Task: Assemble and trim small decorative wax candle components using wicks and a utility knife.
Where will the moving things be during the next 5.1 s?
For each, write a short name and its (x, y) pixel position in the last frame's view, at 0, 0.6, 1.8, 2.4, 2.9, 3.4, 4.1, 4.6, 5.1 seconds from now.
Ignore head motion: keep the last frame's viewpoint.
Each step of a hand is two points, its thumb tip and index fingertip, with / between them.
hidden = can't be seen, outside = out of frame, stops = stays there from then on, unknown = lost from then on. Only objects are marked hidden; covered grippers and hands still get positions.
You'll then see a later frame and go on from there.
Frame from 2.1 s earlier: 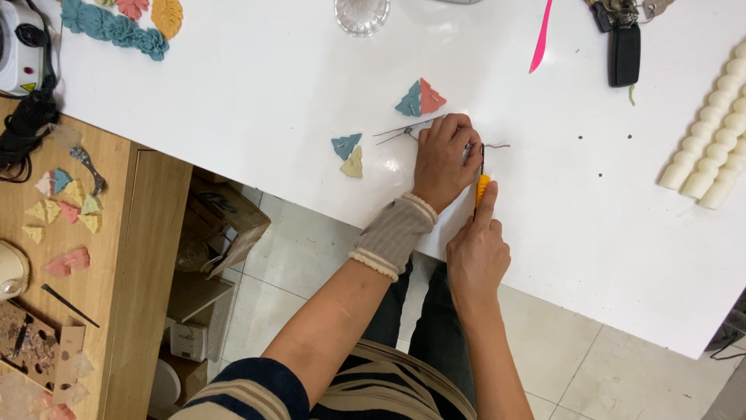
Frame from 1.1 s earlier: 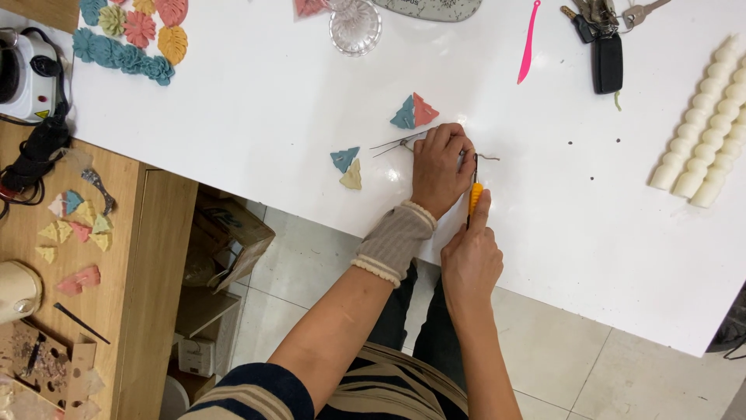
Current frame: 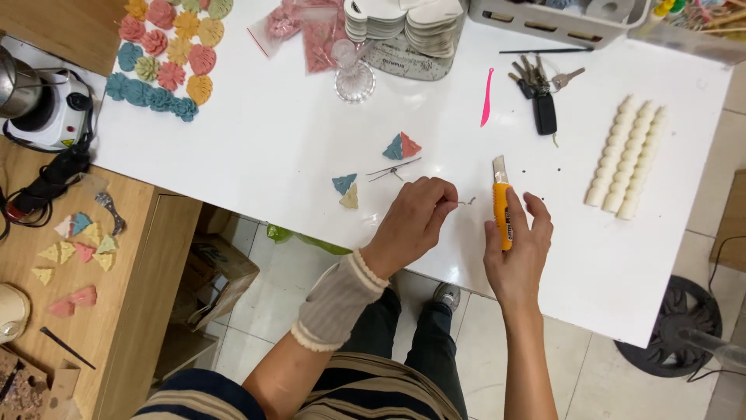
yellow utility knife: (502, 208) (475, 244) (510, 209) (485, 229) (491, 223) (487, 231) stops
short wick with metal tab: (464, 203) (427, 245) (428, 227) (414, 229) (432, 266) (448, 279) (409, 257) (423, 233) (474, 169)
left hand: (450, 202)/(450, 198) (419, 261)/(420, 248) (422, 229)/(427, 216) (402, 233)/(409, 223) (422, 271)/(427, 262) (439, 295)/(440, 288) (404, 273)/(403, 262) (415, 235)/(425, 231) (480, 172)/(478, 172)
right hand: (495, 223)/(519, 190) (438, 253)/(443, 255) (492, 240)/(539, 212) (486, 261)/(492, 224) (481, 260)/(495, 231) (459, 293)/(457, 287) (568, 276)/(567, 274) (533, 263)/(527, 258) (645, 147)/(640, 148)

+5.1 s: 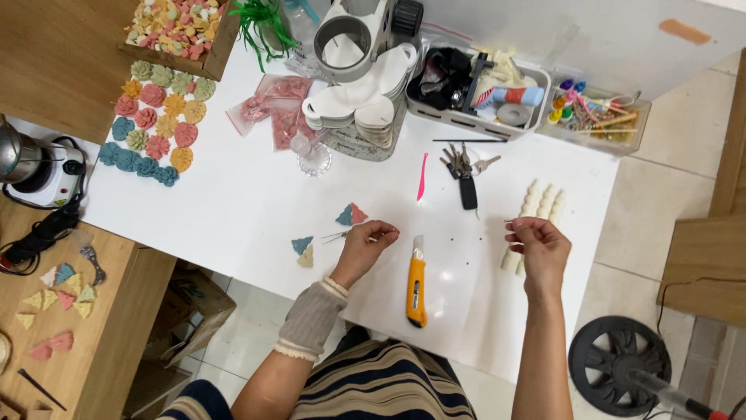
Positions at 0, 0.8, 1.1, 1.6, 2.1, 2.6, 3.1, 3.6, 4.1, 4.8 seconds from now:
yellow utility knife: (416, 285) (423, 286) (419, 282) (380, 286) (331, 291) (339, 273) (338, 276) (379, 277) (355, 285) (343, 292)
short wick with metal tab: (394, 231) (359, 228) (382, 263) (382, 263) (382, 263) (382, 263) (382, 263) (382, 263) (382, 263) hidden
left hand: (396, 235)/(396, 234) (351, 231)/(351, 230) (373, 257)/(369, 242) (370, 273)/(385, 245) (314, 282)/(344, 262) (303, 258)/(296, 238) (311, 232)/(309, 228) (304, 243)/(297, 241) (313, 299)/(323, 259) (340, 287)/(368, 266)
right hand: (518, 222)/(515, 223) (415, 273)/(445, 272) (409, 288)/(430, 282) (387, 281)/(371, 264) (339, 293)/(327, 307) (336, 298)/(350, 295) (338, 299)/(354, 292) (380, 296)/(386, 292) (368, 301)/(353, 293) (390, 305)/(341, 283)

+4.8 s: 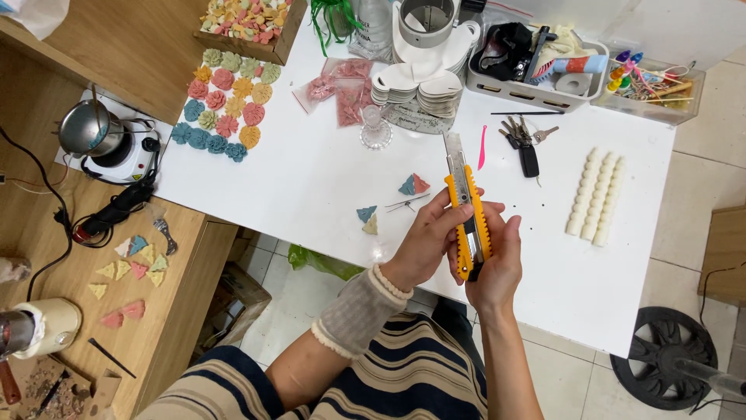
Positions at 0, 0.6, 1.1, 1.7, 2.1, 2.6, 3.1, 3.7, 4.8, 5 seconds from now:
yellow utility knife: (465, 212) (465, 209) (452, 190) (463, 185) (458, 184) (461, 177) (429, 175) (453, 186) (441, 155) (448, 150)
left hand: (466, 205)/(484, 193) (466, 201)/(477, 206) (444, 185)/(464, 190) (450, 181)/(473, 175) (450, 176)/(474, 171) (452, 180)/(478, 176) (415, 161)/(443, 176) (458, 189)/(470, 185) (420, 141)/(451, 154) (431, 139)/(455, 154)
right hand: (520, 216)/(460, 207) (509, 211)/(464, 205) (462, 190)/(443, 218) (470, 185)/(449, 215) (465, 189)/(450, 202) (468, 189)/(453, 193) (472, 180)/(467, 178) (470, 175)/(452, 175) (453, 202)/(477, 179) (448, 198)/(469, 184)

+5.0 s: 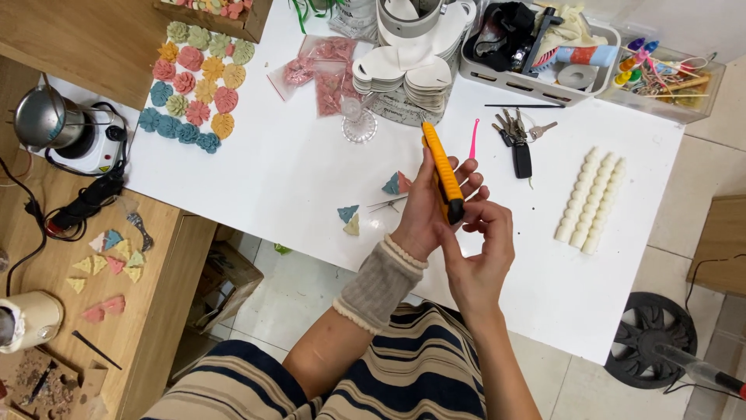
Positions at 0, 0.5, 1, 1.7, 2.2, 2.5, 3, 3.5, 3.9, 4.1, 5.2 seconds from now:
yellow utility knife: (442, 170) (437, 165) (448, 170) (580, 151) (598, 84) (599, 88) (599, 88) hidden hidden hidden hidden
short wick with metal tab: hidden hidden hidden (450, 232) (450, 232) (450, 232) (400, 231) (213, 364) (175, 411) (146, 392) (80, 283)
left hand: (424, 148)/(450, 168) (435, 152)/(472, 167) (457, 161)/(463, 162) (486, 182)/(488, 172) (439, 174)/(445, 172) (365, 218)/(367, 215) (344, 251)/(346, 240) (187, 397)/(175, 390) outside outside (54, 293)/(59, 287)
right hand: (440, 224)/(464, 211) (461, 222)/(473, 203) (475, 230)/(475, 184) (601, 192)/(596, 183) (613, 103)/(644, 75) (516, 188)/(525, 183) (404, 244)/(409, 242) (216, 373)/(212, 373) outside/(177, 419) (148, 394)/(144, 392) unknown

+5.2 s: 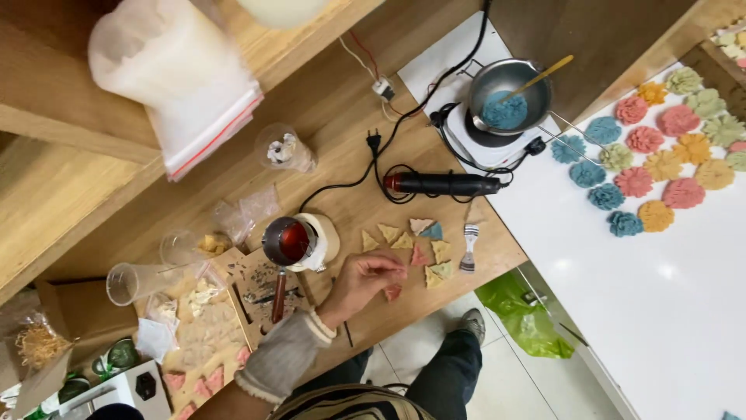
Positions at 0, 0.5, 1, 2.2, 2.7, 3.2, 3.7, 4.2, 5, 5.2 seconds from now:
short wick with metal tab: (402, 270) (338, 286) outside hidden hidden hidden hidden hidden hidden hidden
clear triangular mold: hidden hidden hidden (306, 347) (188, 388) (180, 347) (204, 311) (209, 312) (196, 337) (203, 369)
small metal spoon with wire handle: hidden hidden hidden (283, 267) (283, 267) (278, 269) (225, 291) (162, 342) (235, 308) (239, 300)
left hand: (404, 276)/(407, 272) (328, 307)/(343, 293) outside (239, 391)/(249, 363) (170, 405)/(181, 381) (148, 369)/(161, 349) (184, 329)/(187, 312) (190, 330)/(195, 311) (178, 359)/(179, 339) (177, 386)/(184, 365)

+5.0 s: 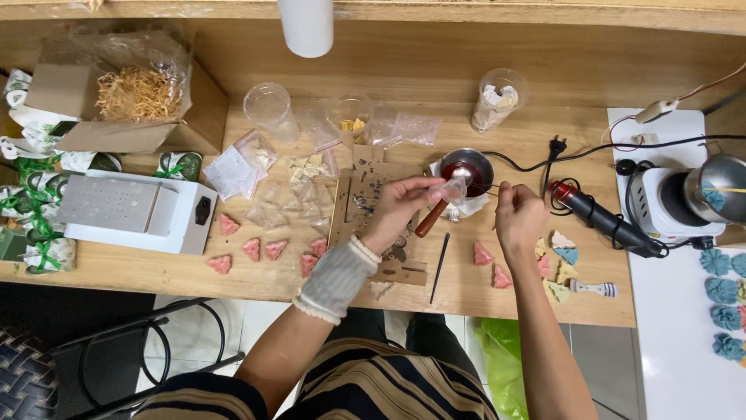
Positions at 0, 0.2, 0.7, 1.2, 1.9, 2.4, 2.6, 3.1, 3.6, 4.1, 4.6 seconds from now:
short wick with metal tab: hidden hidden (470, 225) (500, 240) (491, 249) (490, 249) (489, 247) (486, 255) (464, 265) (455, 269) (455, 269)
clear triangular mold: (452, 189) (461, 217) (489, 263) (485, 251) (492, 246) (489, 248) (488, 246) (487, 253) (463, 264) (454, 267) (454, 267)
small metal spoon with wire handle: (487, 187) (484, 183) (481, 172) stops
left hand: (437, 196)/(442, 181) (443, 216)/(451, 204) (468, 254)/(483, 244) (467, 245)/(476, 234) (473, 247)/(480, 235) (473, 248)/(479, 236) (473, 247)/(479, 236) (469, 254)/(472, 241) (384, 242)/(385, 235) (306, 225)/(310, 216) (315, 220)/(318, 214)
right hand: (508, 180)/(509, 200) (496, 181)/(505, 197) (484, 232)/(470, 224) (506, 243)/(505, 238) (498, 254)/(501, 245) (498, 250)/(502, 243) (502, 250)/(502, 241) (494, 272)/(518, 221) (457, 276)/(473, 261) (465, 286)/(491, 266) (490, 301)/(501, 292)

